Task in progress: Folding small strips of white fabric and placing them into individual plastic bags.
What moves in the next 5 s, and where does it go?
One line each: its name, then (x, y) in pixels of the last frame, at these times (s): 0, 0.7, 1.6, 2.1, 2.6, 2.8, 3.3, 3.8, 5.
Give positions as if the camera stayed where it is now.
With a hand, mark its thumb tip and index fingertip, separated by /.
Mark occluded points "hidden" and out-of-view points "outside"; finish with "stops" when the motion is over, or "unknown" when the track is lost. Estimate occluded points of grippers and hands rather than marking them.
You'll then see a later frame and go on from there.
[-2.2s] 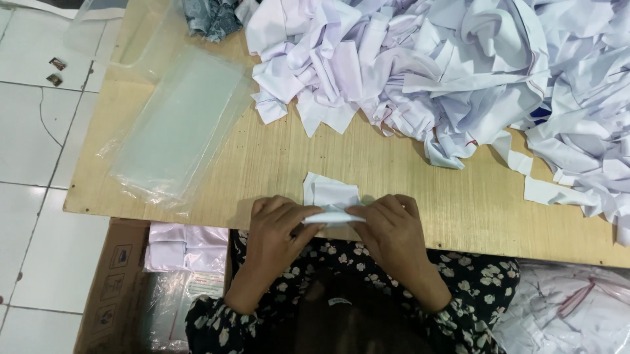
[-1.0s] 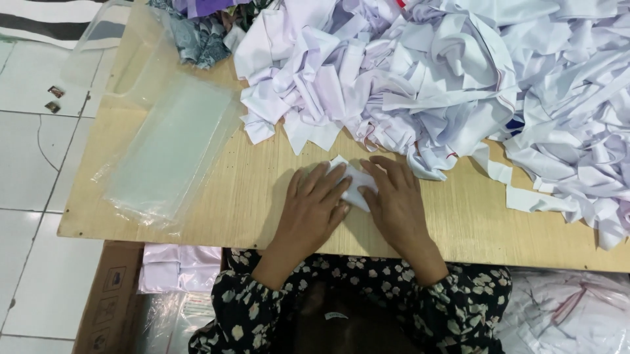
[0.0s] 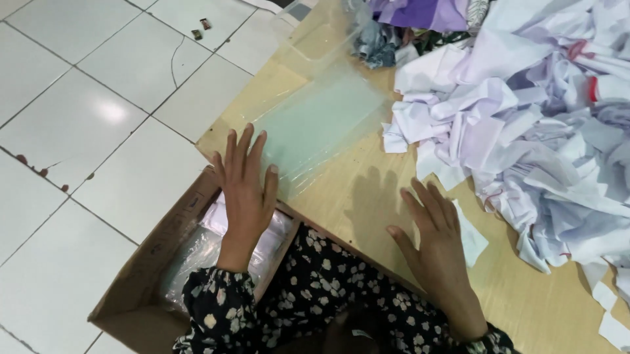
small folded white fabric strip: (465, 236) (465, 236) (465, 236) (456, 230) (460, 236) (485, 243) (487, 283) (476, 294) (534, 325)
clear plastic bag: (317, 133) (314, 118) (319, 144) (365, 199) (389, 209) (405, 210) (433, 227) (433, 227) (441, 233)
left hand: (273, 168)/(264, 135) (264, 166)/(247, 131) (309, 202)/(282, 156) (372, 257)/(370, 251) (401, 273)/(398, 266) (422, 276)/(420, 270) (469, 276)/(488, 285) (474, 290)/(482, 274) (473, 288)/(474, 285)
right hand: (389, 230)/(403, 193) (285, 165)/(287, 162) (348, 202)/(342, 197) (465, 236)/(484, 213) (464, 242)/(476, 233) (492, 253)/(502, 244) (492, 298)/(516, 303) (485, 309)/(489, 307) (545, 338)/(558, 334)

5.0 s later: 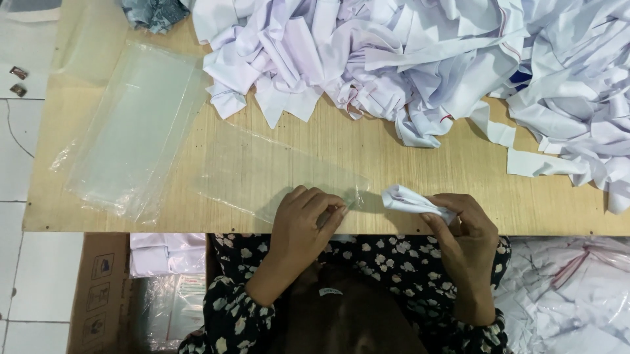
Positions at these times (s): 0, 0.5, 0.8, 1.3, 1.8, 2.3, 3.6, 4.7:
small folded white fabric strip: (415, 204) (362, 202) (357, 199) (339, 166) (327, 198) (353, 212) (262, 147) (262, 147)
clear plastic bag: (281, 180) (302, 200) (309, 213) (367, 192) (354, 184) (371, 175) (304, 163) (306, 162)
left hand: (344, 207)/(344, 204) (380, 225)/(378, 220) (344, 208)/(327, 144) (368, 189)/(354, 171) (363, 187)/(352, 151) (384, 235)/(374, 189) (313, 190)/(302, 151) (310, 190)/(300, 150)
right hand: (423, 210)/(430, 201) (383, 206)/(376, 202) (375, 206)/(374, 202) (455, 209)/(468, 136) (387, 169)/(391, 169) (405, 160)/(404, 165) (312, 189)/(315, 142) (389, 126)/(386, 101)

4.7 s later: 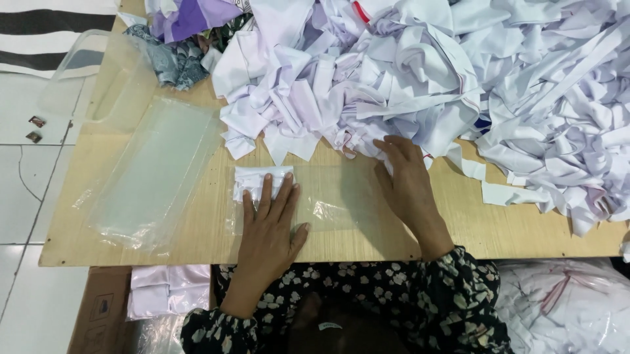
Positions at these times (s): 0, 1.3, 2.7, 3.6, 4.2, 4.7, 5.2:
small folded white fabric strip: (264, 184) (241, 175) stops
clear plastic bag: (303, 198) (283, 185) (275, 187) stops
long white fabric strip with pink edge: hidden hidden (378, 210) (365, 215) (364, 217) (366, 218) (423, 209)
left hand: (307, 223)/(297, 186) (286, 210)/(274, 174) (323, 220)/(315, 187) (345, 206)/(345, 185) (322, 203)/(335, 198) (349, 214)/(345, 189) (339, 223)/(335, 215)
right hand: (378, 165)/(374, 144) (377, 151)/(382, 145) (425, 200)/(424, 196) (395, 196)/(408, 193) (403, 195)/(411, 194) (374, 209)/(378, 204) (502, 193)/(508, 186)

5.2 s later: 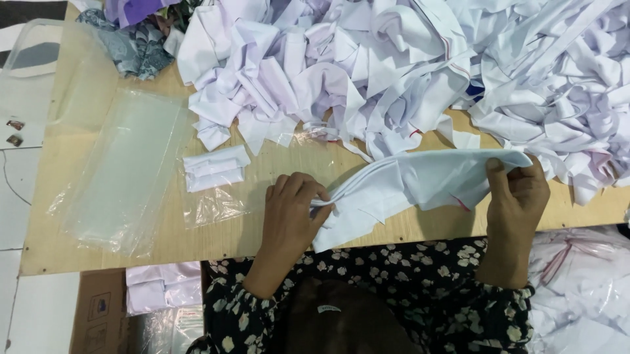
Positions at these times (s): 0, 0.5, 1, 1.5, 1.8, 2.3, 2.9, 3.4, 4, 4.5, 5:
long white fabric strip with pink edge: (413, 187) (386, 208) (361, 207) (362, 206) (360, 204) (361, 208) (372, 206) stops
left hand: (328, 209)/(324, 200) (301, 210)/(300, 189) (287, 210)/(280, 176) (269, 199)/(273, 174) (268, 201)/(272, 176) (268, 200)/(274, 178) (265, 198)/(272, 177) (264, 199)/(270, 177) (266, 198)/(271, 177) (271, 201)/(274, 178) (271, 201)/(273, 177)
right hand: (493, 163)/(500, 156) (483, 168)/(485, 157) (393, 185)/(398, 173) (308, 203)/(297, 190) (298, 197)/(292, 194) (357, 204)/(353, 178) (346, 199)/(339, 188) (308, 202)/(304, 204) (463, 180)/(447, 176) (459, 176)/(453, 166) (445, 179)/(462, 161)

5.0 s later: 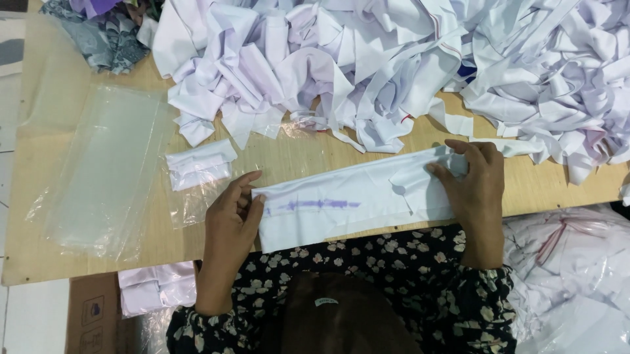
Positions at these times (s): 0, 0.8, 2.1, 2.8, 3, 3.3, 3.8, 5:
long white fabric strip with pink edge: (360, 200) (362, 199) (315, 209) (314, 214) (317, 212) (332, 202) (341, 202) (343, 198)
left hand: (259, 199)/(259, 174) (260, 197)/(261, 176) (266, 204)/(268, 177) (272, 193)/(268, 175) (279, 200)/(277, 190) (305, 226)/(297, 198) (316, 266)/(315, 225) (321, 222)/(317, 195)
right hand: (435, 166)/(450, 146) (439, 163)/(451, 157) (283, 202)/(282, 181) (348, 204)/(366, 187) (354, 199)/(363, 187) (338, 175)/(336, 154) (346, 254)/(340, 242) (344, 234)/(342, 222)

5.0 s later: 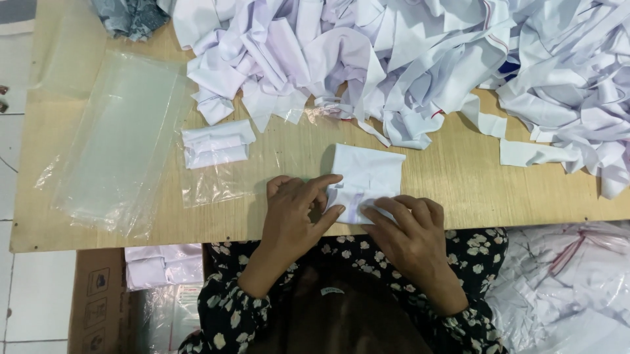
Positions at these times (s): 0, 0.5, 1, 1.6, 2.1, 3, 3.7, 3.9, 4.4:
small folded white fabric strip: (217, 144) (217, 144) (217, 144) (217, 144) (217, 144) (217, 144) (217, 144) (217, 144) (237, 147)
clear plastic bag: (260, 157) (260, 157) (260, 157) (260, 157) (260, 157) (260, 157) (262, 153) (262, 151) (269, 178)
long white fabric strip with pink edge: (366, 184) (366, 203) (364, 193) (362, 201) (349, 197) (302, 192) (389, 153) (409, 146) (389, 159)
left hand: (341, 206)/(340, 178) (348, 239)/(346, 220) (350, 187)/(340, 165) (348, 204)/(351, 178) (342, 208)/(335, 197) (318, 206)/(311, 195) (334, 179)/(325, 156) (328, 167)/(323, 169) (343, 222)/(324, 203)
right hand: (363, 221)/(362, 208) (376, 232)/(375, 222) (372, 183)/(376, 169) (376, 197)/(373, 186) (358, 213)/(384, 161) (331, 213)/(331, 194) (404, 177)/(411, 152) (417, 173)/(431, 148) (403, 184)/(408, 159)

